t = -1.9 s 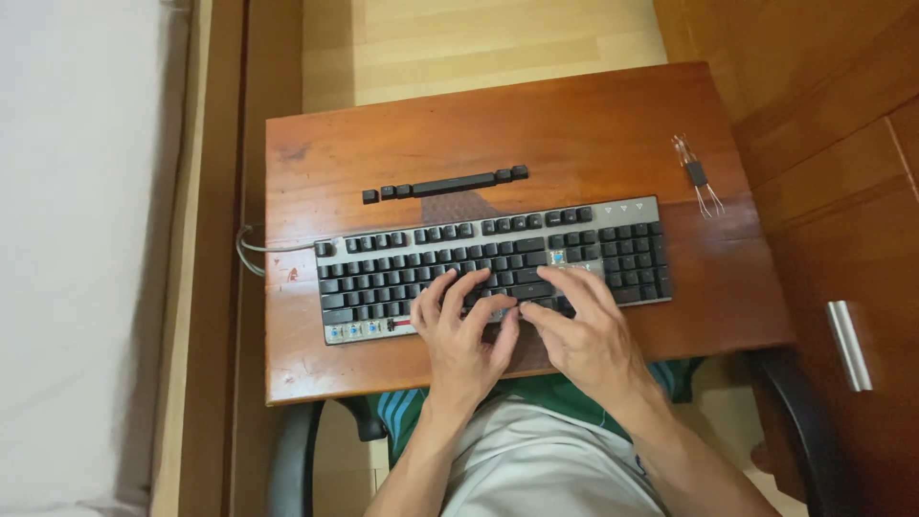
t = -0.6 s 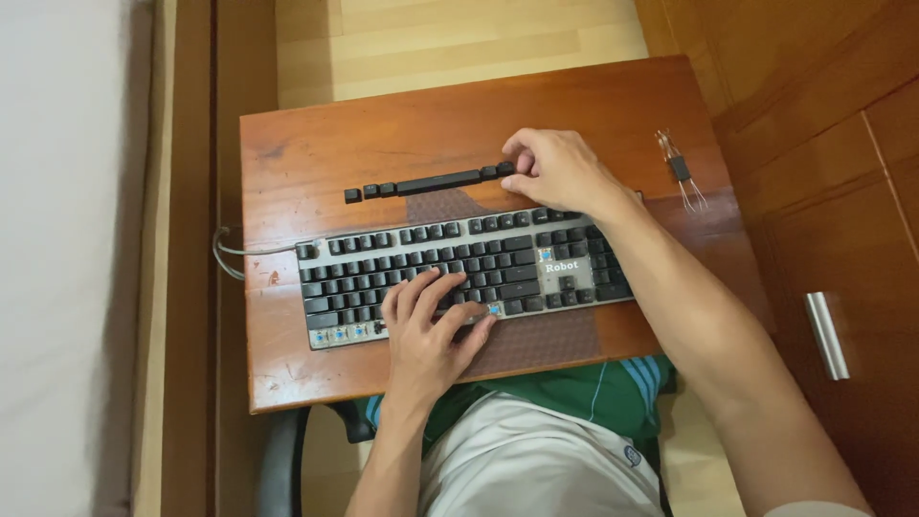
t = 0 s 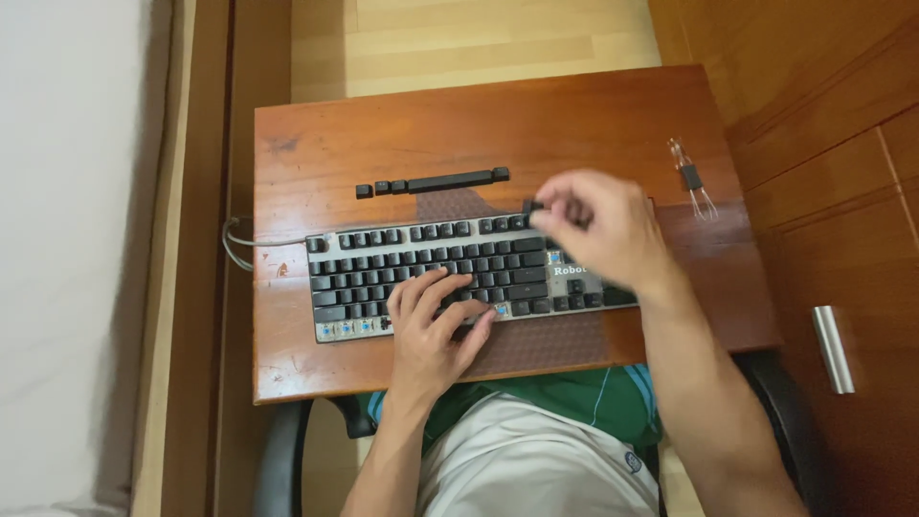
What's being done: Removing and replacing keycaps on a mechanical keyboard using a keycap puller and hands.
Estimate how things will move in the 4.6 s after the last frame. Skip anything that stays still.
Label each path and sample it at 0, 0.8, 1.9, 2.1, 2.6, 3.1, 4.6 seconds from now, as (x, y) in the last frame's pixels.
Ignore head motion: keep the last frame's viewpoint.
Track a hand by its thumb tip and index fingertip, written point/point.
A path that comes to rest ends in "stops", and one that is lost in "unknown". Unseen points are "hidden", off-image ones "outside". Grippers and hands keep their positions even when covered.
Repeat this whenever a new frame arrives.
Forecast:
small black keycap: (533, 208) (508, 311) stops
small black keycap: (500, 174) (500, 174) (500, 174) (500, 174) (500, 174) (504, 174) (480, 311)
left hand: (490, 311)/(482, 311) (494, 310)/(482, 311) (491, 314)/(482, 317) (480, 316)/(463, 314) (476, 321)/(453, 301) (480, 325)/(460, 302) (476, 319)/(472, 319)
right hand: (540, 221)/(542, 201) (511, 313)/(512, 309) (517, 309)/(508, 317) (518, 310)/(511, 318) (510, 299)/(509, 308) (507, 188)/(504, 165) (493, 315)/(485, 317)

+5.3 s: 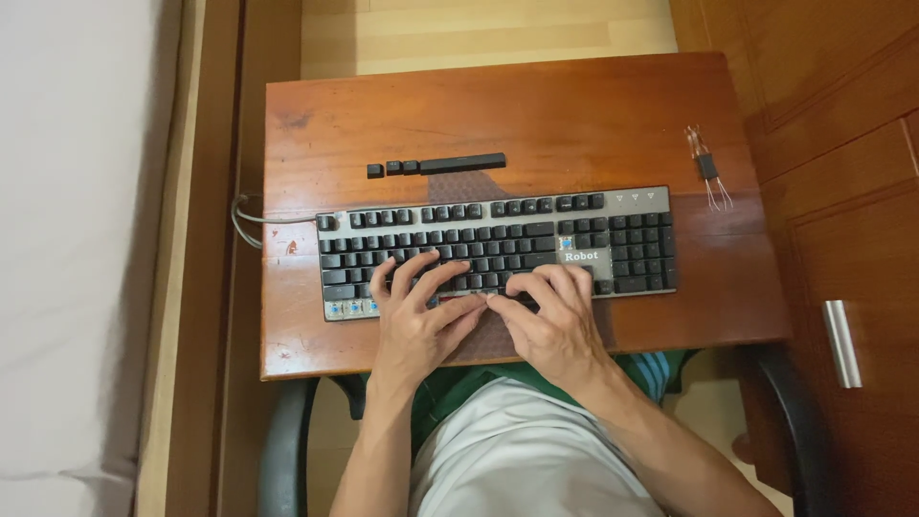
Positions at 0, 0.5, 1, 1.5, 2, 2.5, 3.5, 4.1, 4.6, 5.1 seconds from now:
long black spacebar keycap: (462, 164) (462, 164) (463, 166) (471, 165) (429, 299) stops
left hand: (480, 302)/(480, 302) (475, 304)/(468, 296) (379, 275)/(365, 262) (364, 273)/(358, 259) (363, 286)/(331, 254) (397, 306)/(342, 255) (395, 302)/(353, 257) (395, 297)/(357, 245) (395, 300)/(320, 237) (344, 296)/(306, 252)
right hand: (506, 299)/(498, 304) (492, 302)/(495, 302) (488, 181)/(481, 155) (499, 172)/(499, 157) (467, 303)/(462, 292) (464, 304)/(457, 301) (465, 300)/(459, 301) (467, 308)/(461, 302) (469, 322)/(474, 320) (425, 182)/(420, 158)

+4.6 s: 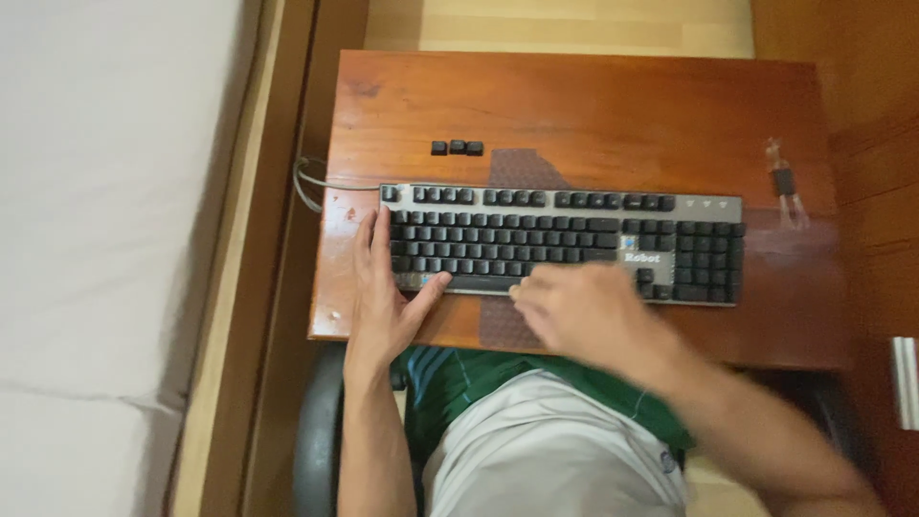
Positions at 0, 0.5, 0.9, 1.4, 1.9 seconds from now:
small black keycap: (475, 148) (475, 148) (475, 145) (423, 282) (416, 286)
left hand: (447, 278)/(384, 207) (397, 268)/(366, 220) (403, 276)/(373, 223) (413, 279)/(383, 220) (409, 279)/(383, 222)
right hand: (519, 309)/(523, 308) (484, 165)/(482, 140) (479, 159)/(481, 146) (428, 288)/(430, 274) (423, 282)/(424, 281)

